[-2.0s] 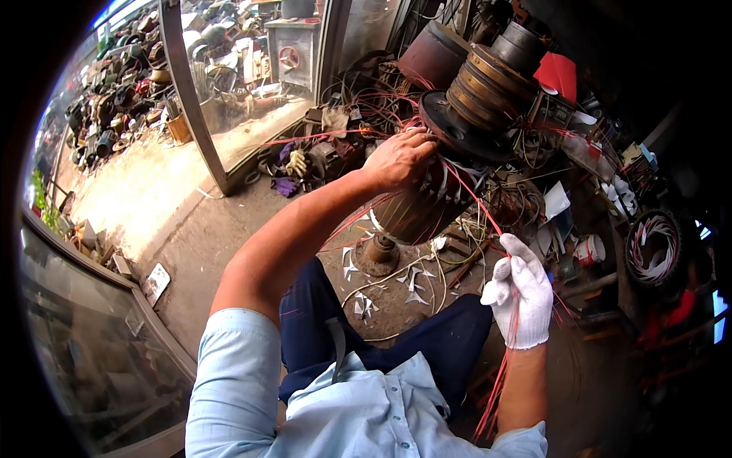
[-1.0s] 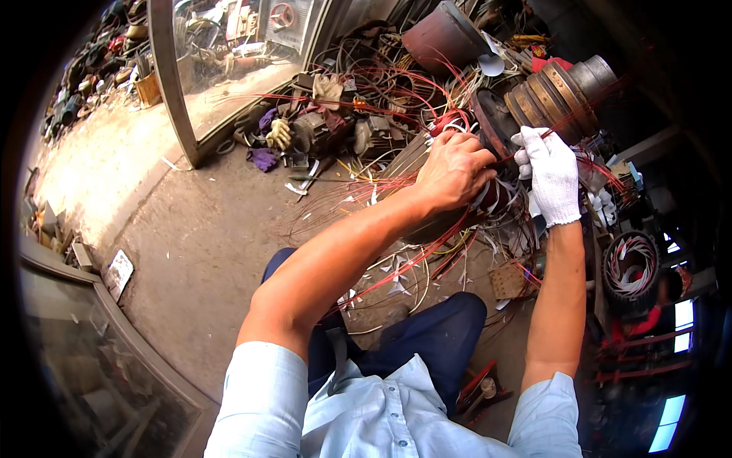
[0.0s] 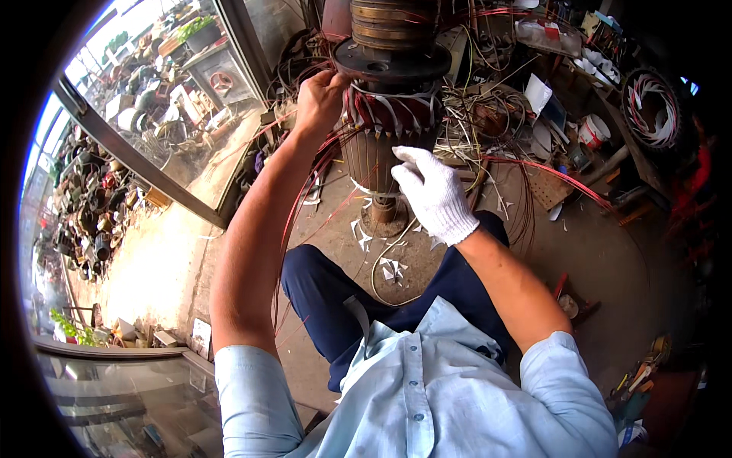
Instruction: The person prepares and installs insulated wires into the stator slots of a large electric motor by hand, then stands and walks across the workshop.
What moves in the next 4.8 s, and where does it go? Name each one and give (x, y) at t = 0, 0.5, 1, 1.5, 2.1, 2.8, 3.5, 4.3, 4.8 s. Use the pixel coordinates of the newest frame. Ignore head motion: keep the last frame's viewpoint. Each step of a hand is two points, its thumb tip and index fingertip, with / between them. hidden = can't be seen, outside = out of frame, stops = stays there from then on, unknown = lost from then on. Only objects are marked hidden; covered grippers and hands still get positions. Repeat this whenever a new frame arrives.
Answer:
bundle of dark copper wires: hidden hidden hidden (289, 122) (289, 94) (321, 15) (268, 26) (281, 46) (289, 81)
left hand: (347, 75)/(349, 83) (315, 76)/(319, 77) (321, 134)/(308, 124) (297, 111)/(289, 107) (309, 103)/(301, 100) (416, 55)/(387, 50) (332, 38)/(331, 52) (327, 66)/(335, 52) (286, 91)/(276, 89)
right hand: (400, 170)/(404, 152) (423, 210)/(421, 200) (401, 160)/(392, 155) (404, 177)/(398, 167) (470, 180)/(476, 165) (391, 88)/(397, 88) (392, 105)/(390, 91) (374, 99)/(374, 98) (373, 97)/(374, 97)

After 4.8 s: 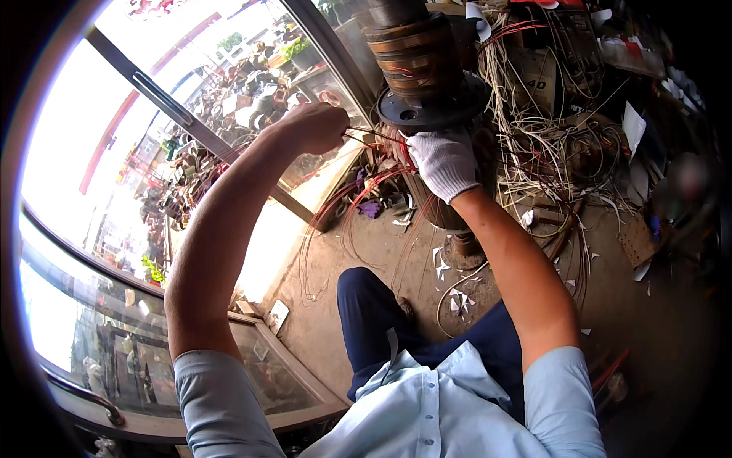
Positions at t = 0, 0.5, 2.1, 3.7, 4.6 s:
bundle of dark copper wires: (337, 129) (359, 134) hidden hidden hidden
left hand: (334, 139)/(328, 136) (358, 144)/(349, 136) (200, 120)/(209, 110) (323, 38)/(311, 39) outside
right hand: (414, 141)/(416, 140) (378, 149)/(375, 132) (581, 401)/(588, 399) (560, 315)/(561, 307) (614, 444)/(610, 447)

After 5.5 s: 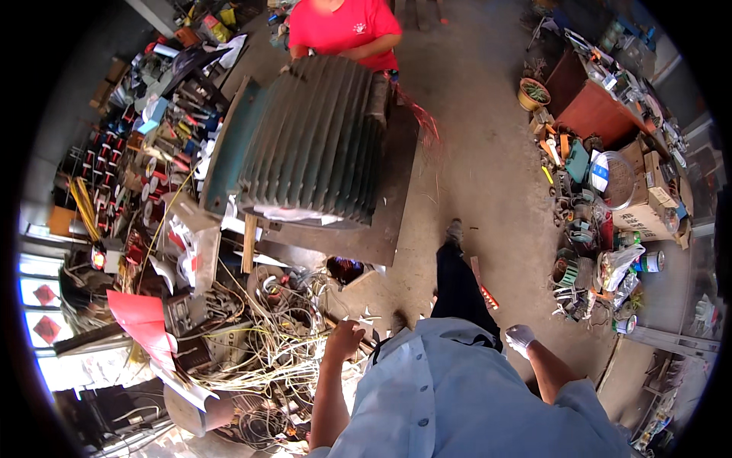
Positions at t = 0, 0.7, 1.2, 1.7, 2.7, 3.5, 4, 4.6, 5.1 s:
left hand: (363, 331)/(357, 325) (479, 155)/(473, 154) (494, 56)/(491, 56) outside/(415, 3) outside outside (303, 15)/(306, 17) (305, 44)/(310, 45) (278, 52)/(282, 54)
right hand: (508, 341)/(510, 343) (548, 171)/(545, 171) (575, 175)/(573, 175) (517, 61)/(514, 62) (484, 28)/(485, 28) (388, 1)/(389, 3) (337, 8)/(338, 10) (292, 18)/(293, 20) (256, 33)/(257, 35)

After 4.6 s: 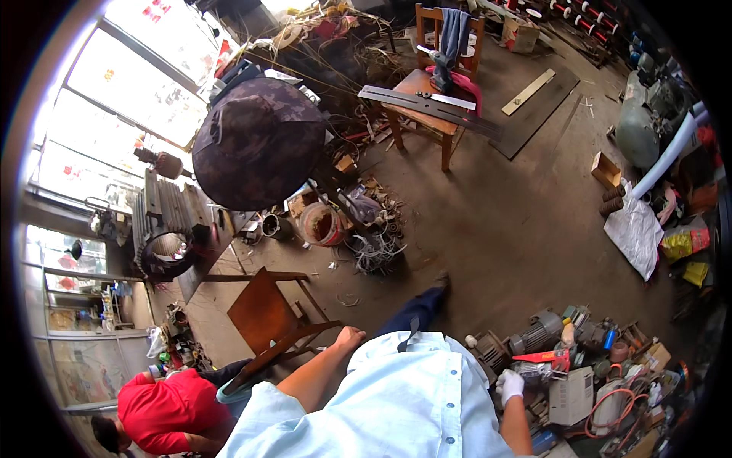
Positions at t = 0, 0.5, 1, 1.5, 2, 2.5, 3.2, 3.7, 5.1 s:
metal scissors: hidden (306, 99) (306, 99) (306, 99) (302, 100) (351, 52) (445, 279) (439, 293) (247, 443)
left hand: (364, 333)/(361, 337) (402, 294)/(401, 298) (422, 212)/(422, 216) (368, 145)/(361, 148) (309, 111)/(306, 113) (364, 70)/(362, 67) (447, 283)/(440, 290) (460, 274)/(454, 273) outside
right hand: (504, 373)/(502, 370) (543, 296)/(540, 296) (558, 181)/(555, 182) (539, 177)/(538, 183) (531, 144)/(532, 150) (500, 115)/(499, 119) (468, 148)/(466, 154) (437, 281)/(444, 287) (264, 436)/(268, 429)

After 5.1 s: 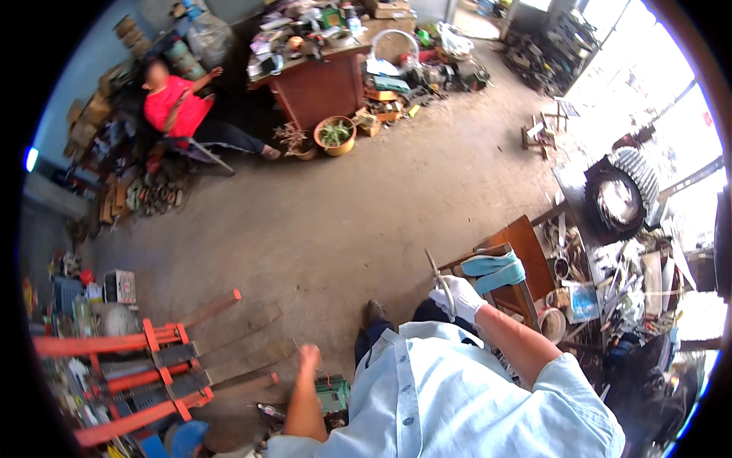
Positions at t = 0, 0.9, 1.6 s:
metal scissors: (441, 284) (479, 156) (509, 145)
left hand: (315, 349)/(315, 354) (339, 196)/(344, 198) (424, 76)/(423, 80)
right hand: (432, 295)/(436, 296) (473, 161)/(474, 168) (501, 147)/(501, 154)

